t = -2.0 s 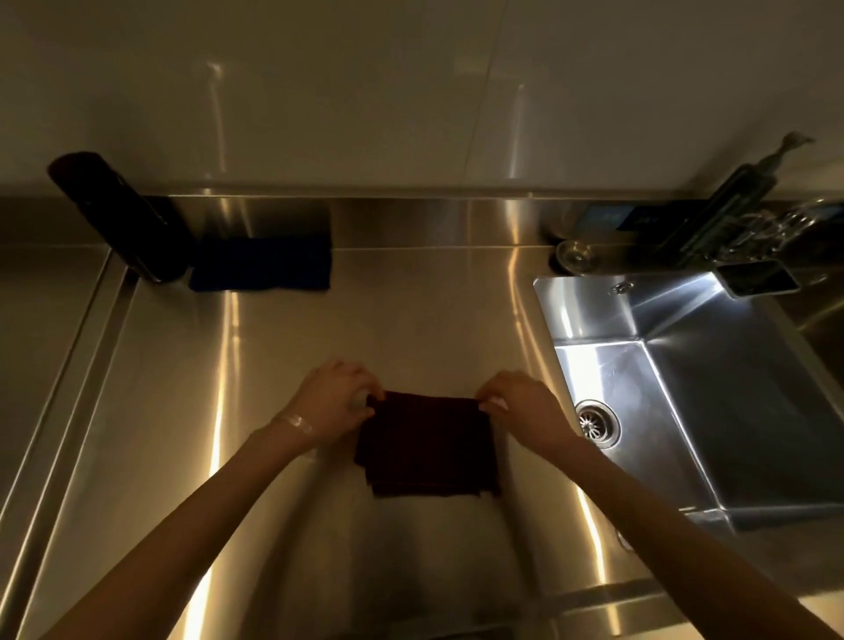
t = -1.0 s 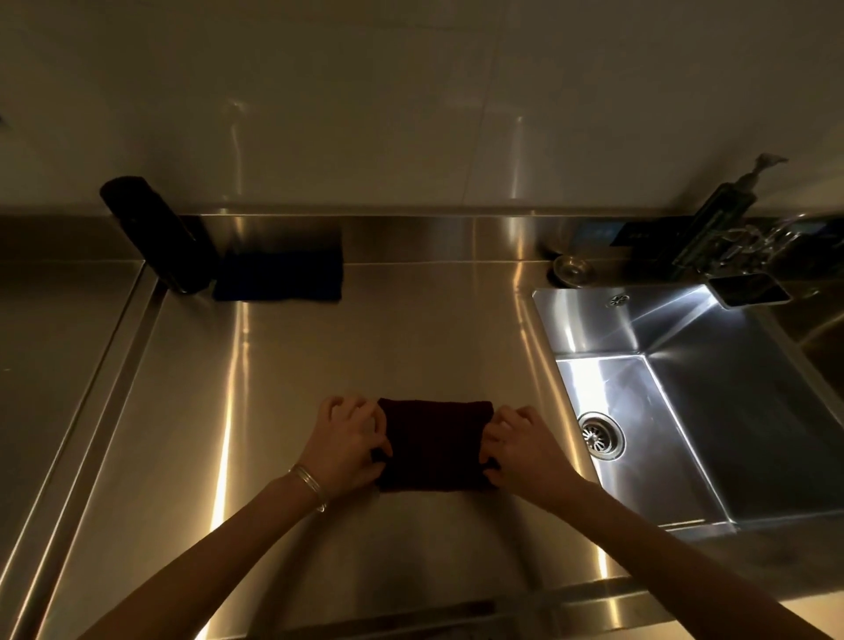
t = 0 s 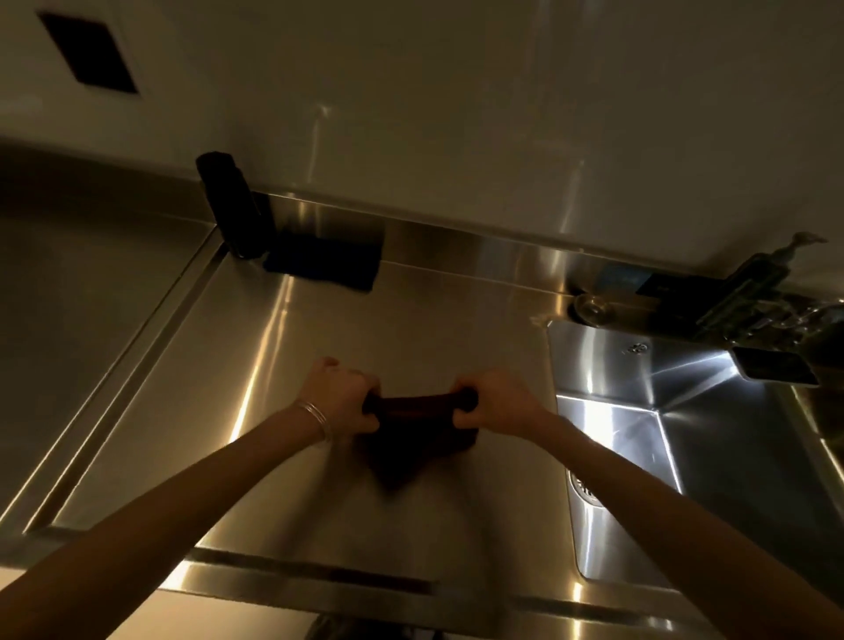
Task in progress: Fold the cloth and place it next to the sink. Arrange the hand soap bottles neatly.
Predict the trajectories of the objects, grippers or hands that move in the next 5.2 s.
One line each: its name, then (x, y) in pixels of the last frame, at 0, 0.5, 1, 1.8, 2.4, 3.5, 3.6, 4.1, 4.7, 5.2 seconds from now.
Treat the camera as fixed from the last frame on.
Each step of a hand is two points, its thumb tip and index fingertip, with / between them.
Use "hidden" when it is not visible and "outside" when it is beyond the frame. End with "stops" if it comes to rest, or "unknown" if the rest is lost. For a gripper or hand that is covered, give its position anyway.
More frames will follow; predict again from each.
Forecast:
dark red cloth: (419, 425) (348, 369) (333, 241) (317, 261) stops
green pump soap bottle: (738, 293) (738, 293) (738, 293) (738, 293) (738, 293) (738, 293) (738, 293) (744, 293) (671, 278) (463, 253)
left hand: (375, 416)/(375, 394) (296, 342)/(307, 328) (275, 234)/(282, 227) (361, 291)/(375, 281) (596, 409)/(610, 385) (678, 364)/(690, 334) (688, 356)/(695, 325) (683, 345)/(671, 310) (657, 322)/(630, 299) (456, 300)/(434, 277)
right hand: (454, 415)/(450, 396) (383, 351)/(379, 338) (357, 242)/(358, 228) (471, 335)/(479, 309) (722, 477)/(734, 433) (799, 352)/(800, 312) (791, 331)/(797, 289) (752, 285)/(755, 256) (691, 266)/(694, 234) (466, 241)/(483, 217)

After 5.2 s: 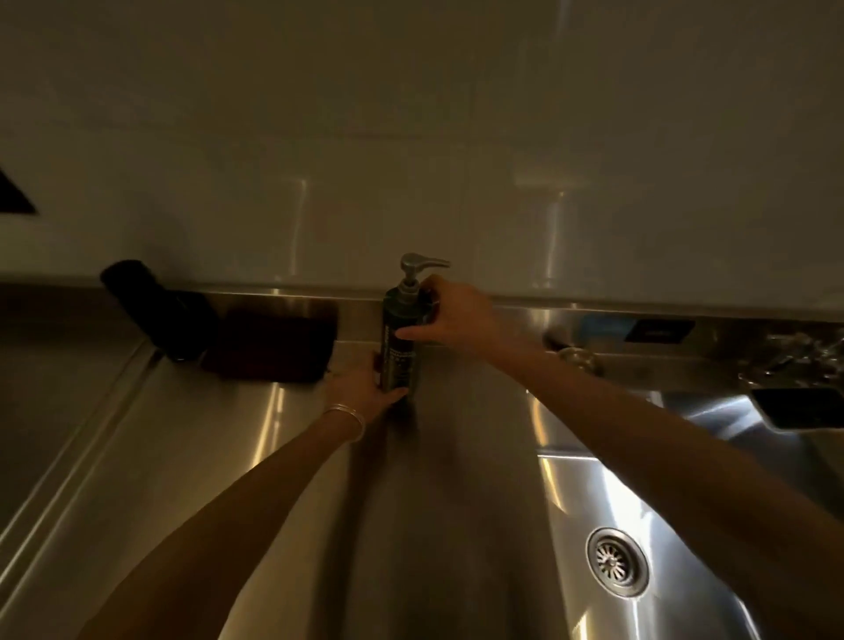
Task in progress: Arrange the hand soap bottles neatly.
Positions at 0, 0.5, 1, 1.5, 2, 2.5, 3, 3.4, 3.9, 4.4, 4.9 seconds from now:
green pump soap bottle: (402, 338) (340, 316) (325, 312) stops
left hand: (407, 388)/(383, 361) (350, 357)/(331, 340) (337, 354)/(310, 334) (362, 355)/(344, 343) (664, 485)/(648, 432) outside outside outside outside outside outside
right hand: (395, 331)/(418, 296) (321, 307)/(348, 273) (311, 310)/(333, 273) (423, 331)/(446, 273) (819, 523)/(840, 447) outside outside outside outside outside outside

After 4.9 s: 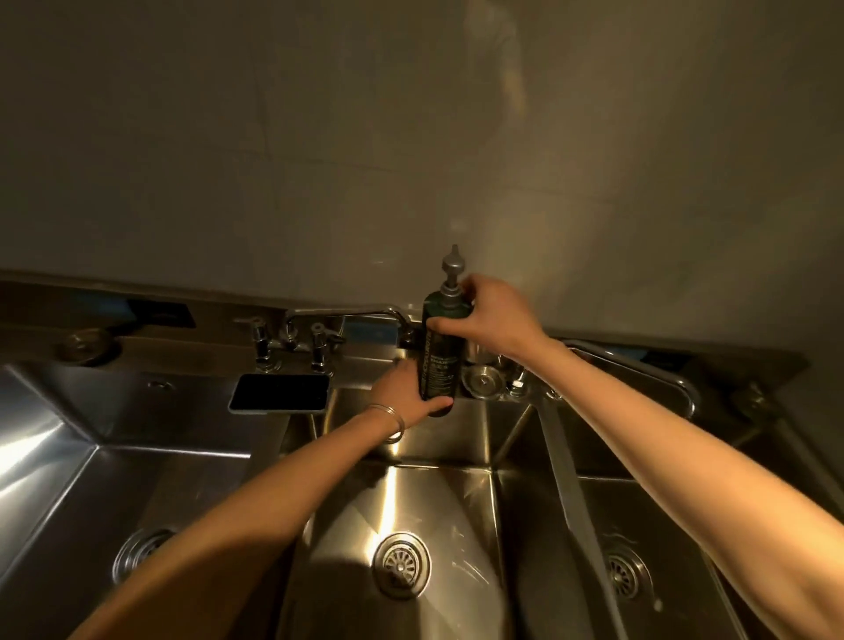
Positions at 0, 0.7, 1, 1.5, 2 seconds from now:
green pump soap bottle: (443, 348) outside outside outside outside
left hand: (451, 400)/(429, 370) outside outside outside outside
right hand: (428, 323)/(451, 299) outside outside outside outside

